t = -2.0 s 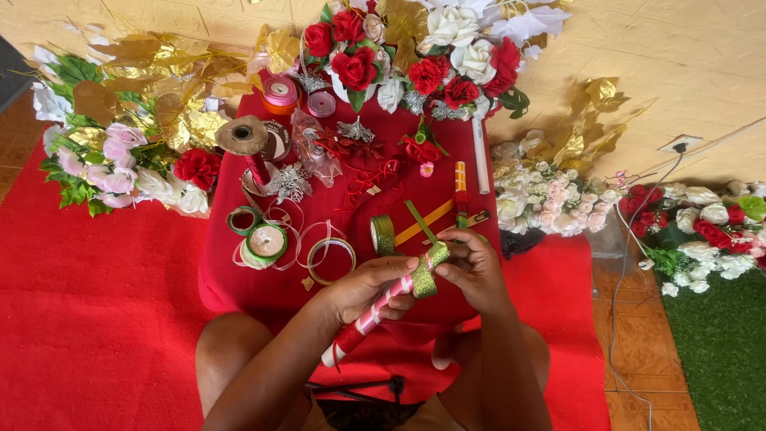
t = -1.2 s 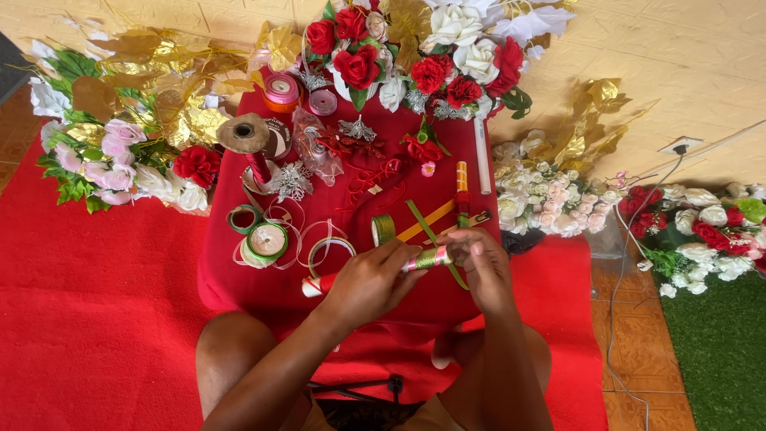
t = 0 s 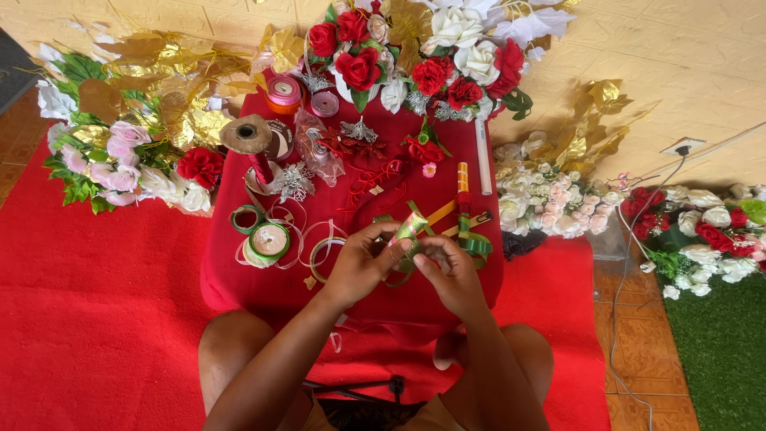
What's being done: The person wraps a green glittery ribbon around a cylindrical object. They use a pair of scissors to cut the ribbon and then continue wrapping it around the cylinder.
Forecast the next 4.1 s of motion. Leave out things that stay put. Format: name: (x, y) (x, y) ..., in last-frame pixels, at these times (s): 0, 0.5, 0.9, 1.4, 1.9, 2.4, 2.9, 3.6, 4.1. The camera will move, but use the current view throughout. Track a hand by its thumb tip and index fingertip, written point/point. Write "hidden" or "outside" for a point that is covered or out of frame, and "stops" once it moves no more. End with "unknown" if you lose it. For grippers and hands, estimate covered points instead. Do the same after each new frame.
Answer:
red and pink ribbon-wrapped cylinder: (389, 253) (387, 277) (393, 274) (392, 278) (390, 288) (390, 297) (389, 299) (387, 285) (389, 282)
green glitter ribbon strip: (409, 237) (414, 241) (417, 238) (413, 236) (422, 248) (428, 266) (425, 267) (415, 247) (415, 247)
left hand: (407, 244)/(408, 231) (408, 240)/(412, 236) (414, 241)/(416, 234) (412, 248)/(415, 243) (414, 254)/(416, 249) (421, 265)/(423, 262) (420, 260)/(425, 262) (410, 244)/(413, 244) (407, 241)/(410, 243)
right hand: (418, 260)/(419, 244) (426, 254)/(428, 254) (425, 254)/(429, 253) (417, 254)/(422, 252) (432, 254)/(439, 225) (431, 258)/(442, 220) (425, 268)/(437, 227) (420, 263)/(422, 254) (422, 260)/(423, 262)

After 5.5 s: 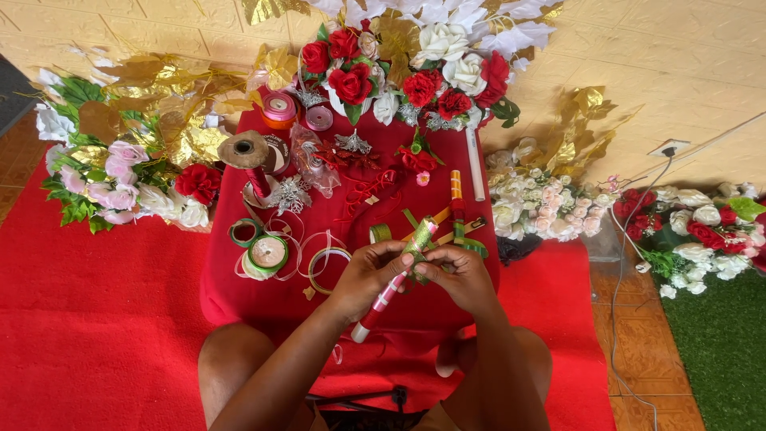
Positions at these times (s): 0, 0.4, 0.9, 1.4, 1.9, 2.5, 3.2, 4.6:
red and pink ribbon-wrapped cylinder: (395, 280) (398, 281) (402, 276) (401, 277) (402, 272) stops
left hand: (417, 256)/(417, 249) (421, 275)/(418, 253) (418, 261)/(417, 248) (424, 271)/(419, 250) (419, 265)/(412, 243) (416, 260)/(410, 243) (415, 259)/(414, 249) (418, 266)/(412, 245)

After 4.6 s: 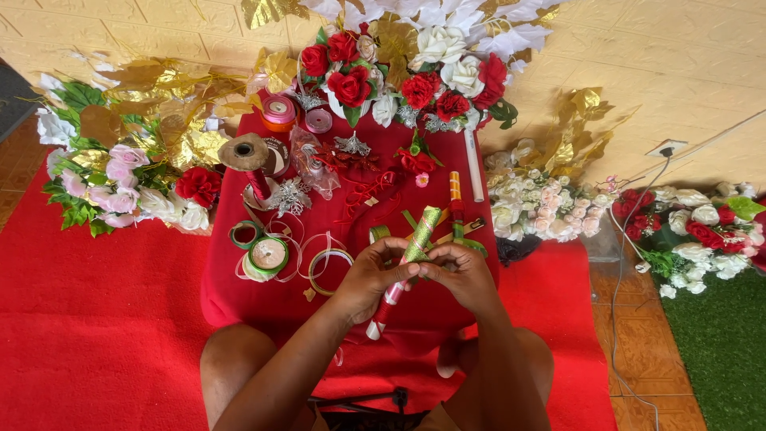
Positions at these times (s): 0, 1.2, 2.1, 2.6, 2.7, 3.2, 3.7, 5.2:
red and pink ribbon-wrapped cylinder: (403, 272) (409, 268) (409, 262) (417, 264) stops
green glitter ribbon strip: (420, 237) (427, 239) (427, 233) (433, 238) stops
left hand: (418, 266)/(411, 246) (420, 268)/(415, 250) (416, 269)/(413, 244) (415, 270)/(417, 252) (417, 270)/(419, 254) (429, 289)/(422, 259) (422, 270)/(419, 253) (415, 271)/(417, 249)
right hand: (418, 268)/(427, 260) (422, 268)/(429, 263) (420, 264)/(432, 256) (414, 268)/(422, 254) (413, 270)/(422, 259) (424, 260)/(432, 262) (424, 260)/(429, 242) (423, 267)/(433, 247)

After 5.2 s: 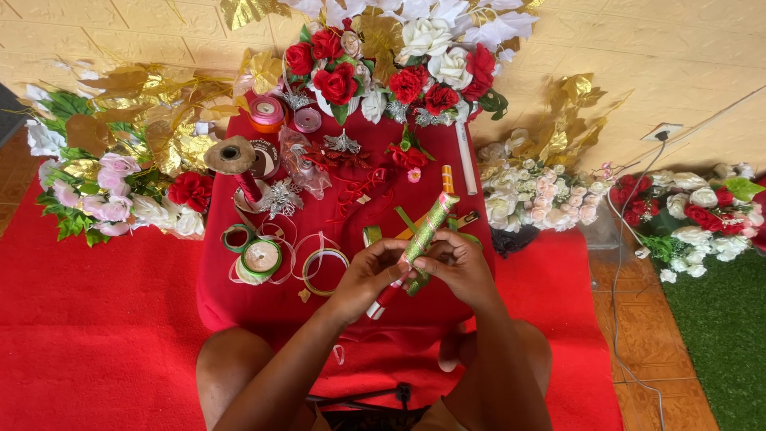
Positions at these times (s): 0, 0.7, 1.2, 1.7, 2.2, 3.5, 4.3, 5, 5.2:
red and pink ribbon-wrapped cylinder: (410, 255) (397, 254) (406, 268) (394, 254) (390, 251) (404, 246) (412, 242) stops
green glitter ribbon strip: (425, 233) (410, 228) (423, 242) (408, 228) (402, 225) (415, 221) (421, 218) stops
left hand: (406, 267)/(409, 245) (398, 250)/(408, 250) (408, 263)/(417, 268) (396, 248)/(406, 252) (391, 246)/(399, 249) (404, 250)/(410, 241) (411, 274)/(394, 252) (408, 263)/(403, 225) (409, 263)/(405, 232)
right hand: (415, 263)/(424, 242) (412, 259)/(417, 231) (413, 258)/(416, 223) (409, 264)/(414, 240) (408, 259)/(413, 266) (407, 256)/(413, 258) (412, 251)/(422, 251) stops

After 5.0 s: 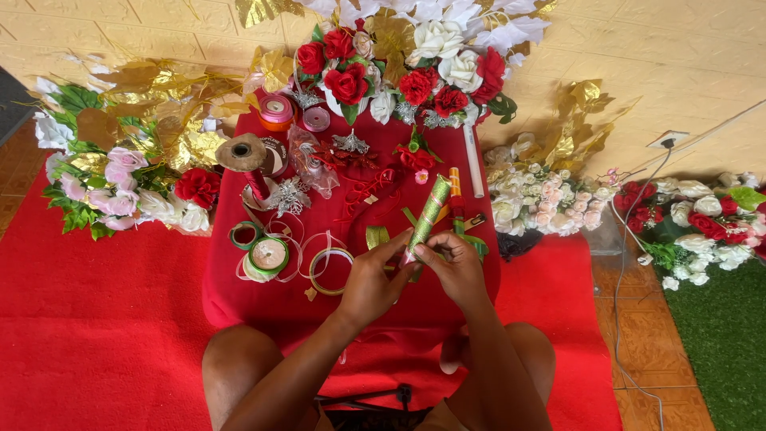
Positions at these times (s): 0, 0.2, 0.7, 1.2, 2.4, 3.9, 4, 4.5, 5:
left hand: (416, 265)/(412, 227) (417, 264)/(414, 233) (415, 263)/(412, 233) (420, 261)/(418, 230) (407, 258)/(417, 243) (405, 253)/(417, 238) stops

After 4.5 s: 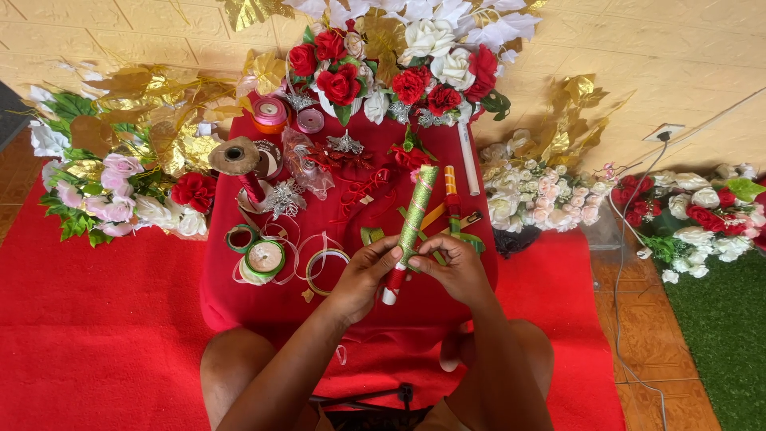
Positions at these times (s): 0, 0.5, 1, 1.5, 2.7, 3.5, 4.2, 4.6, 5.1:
red and pink ribbon-wrapped cylinder: (409, 233) (404, 233) (407, 232) (410, 229) (413, 232) (354, 219) (332, 211) (299, 194) (267, 193)
green glitter ribbon roll: (372, 236) (372, 236) (372, 236) (372, 236) (372, 236) (372, 236) (372, 236) (362, 264) (373, 278)
green glitter ribbon strip: (415, 215) (410, 213) (414, 213) (417, 211) (423, 214) (355, 211) (332, 199) (295, 182) (267, 190)
left hand: (402, 246)/(413, 238) (404, 250)/(409, 241) (399, 243)/(408, 237) (404, 250)/(405, 236) (409, 256)/(409, 242) (358, 246)/(357, 228) (339, 239)/(331, 220) (314, 217)/(303, 205) (284, 225)/(268, 207)
right hand: (411, 261)/(420, 255) (409, 262)/(416, 257) (408, 263)/(415, 257) (409, 264)/(415, 257) (407, 265)/(413, 263) (414, 262)/(417, 259) (378, 275)/(404, 250) (389, 270)/(385, 256) (385, 296)/(391, 280)

